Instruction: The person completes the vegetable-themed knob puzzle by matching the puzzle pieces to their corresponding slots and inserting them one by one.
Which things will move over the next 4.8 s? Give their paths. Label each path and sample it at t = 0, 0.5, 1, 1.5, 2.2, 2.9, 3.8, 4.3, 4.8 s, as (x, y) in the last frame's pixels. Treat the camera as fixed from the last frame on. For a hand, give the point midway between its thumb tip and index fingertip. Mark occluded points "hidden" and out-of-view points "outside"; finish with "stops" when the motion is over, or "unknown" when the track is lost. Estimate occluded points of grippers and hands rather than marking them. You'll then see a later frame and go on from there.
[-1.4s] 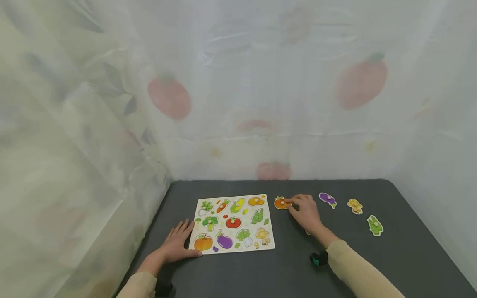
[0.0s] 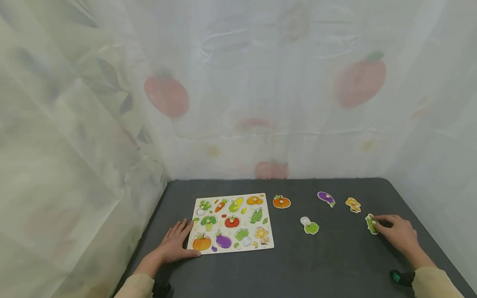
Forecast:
green pea pod puzzle piece: (372, 223) (372, 224) (372, 224) (372, 224) (365, 221) (305, 206) (260, 213) (256, 216) (255, 216)
right hand: (371, 221) (373, 223) (373, 223) (372, 223) (363, 221) (304, 207) (258, 212) (254, 215) (252, 216)

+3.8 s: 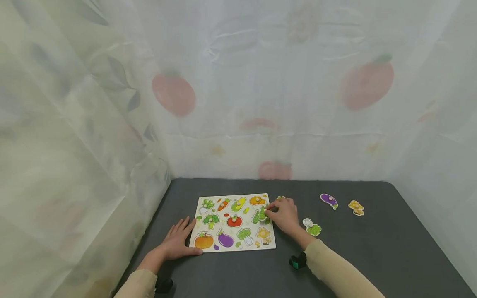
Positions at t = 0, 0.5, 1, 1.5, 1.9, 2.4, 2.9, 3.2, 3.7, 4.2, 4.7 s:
right hand: (260, 212) (256, 215) (255, 216) (254, 216) (254, 216) (254, 216) (254, 216) (259, 214) (276, 205) (282, 203) (281, 203)

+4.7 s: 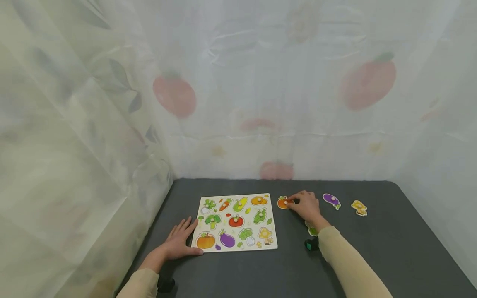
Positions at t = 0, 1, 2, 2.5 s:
orange pumpkin puzzle piece: (285, 203) (285, 203) (284, 199) (256, 211)
right hand: (283, 203) (282, 204) (281, 201) (253, 210)

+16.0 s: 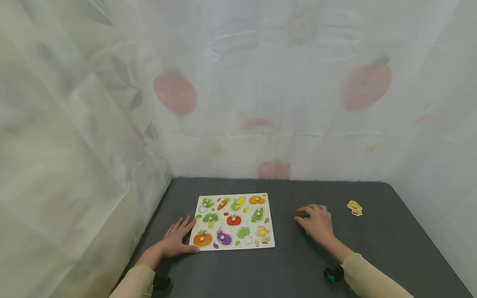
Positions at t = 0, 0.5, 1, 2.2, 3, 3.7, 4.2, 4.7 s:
green and white cabbage puzzle piece: (312, 227) (309, 226) (309, 225) (309, 223) (310, 223) (304, 218) (282, 220) (262, 227)
right hand: (292, 216) (304, 225) (306, 228) (306, 225) (308, 226) (301, 222) (279, 222) (259, 229)

